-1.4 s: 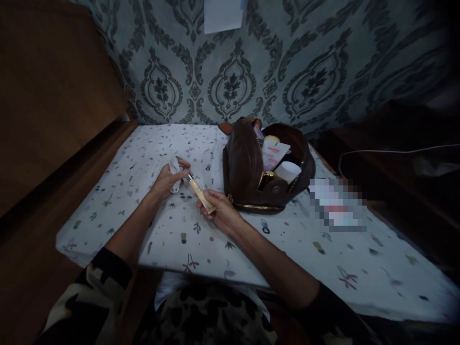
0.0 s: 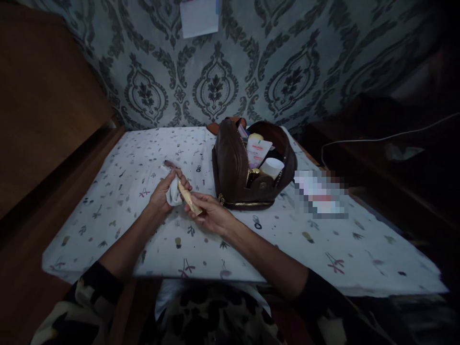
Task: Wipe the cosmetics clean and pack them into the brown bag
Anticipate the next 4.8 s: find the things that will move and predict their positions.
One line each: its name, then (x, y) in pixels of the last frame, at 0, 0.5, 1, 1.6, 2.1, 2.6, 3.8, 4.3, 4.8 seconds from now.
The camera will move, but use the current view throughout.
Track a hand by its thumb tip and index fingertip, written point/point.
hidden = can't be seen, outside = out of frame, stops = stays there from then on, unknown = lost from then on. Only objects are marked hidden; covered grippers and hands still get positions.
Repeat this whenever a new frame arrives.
white wet wipe: (173, 194) (175, 190) (174, 190) (178, 191) (174, 185) (170, 185) (182, 183) (181, 183) (185, 185)
left hand: (177, 167)/(179, 176) (172, 162)/(177, 174) (170, 161)/(178, 172) (172, 163)/(185, 176) (169, 166)/(170, 171) (166, 163)/(163, 172) (180, 169)/(184, 174) (181, 170)/(183, 174) (186, 172)/(188, 177)
right hand: (188, 196)/(186, 198) (187, 202)/(191, 196) (187, 197)/(183, 202) (191, 194)/(191, 195) (190, 195)/(188, 193) (191, 195)/(189, 192) (189, 198)/(186, 199) (186, 205)/(192, 200) (190, 204)/(195, 202)

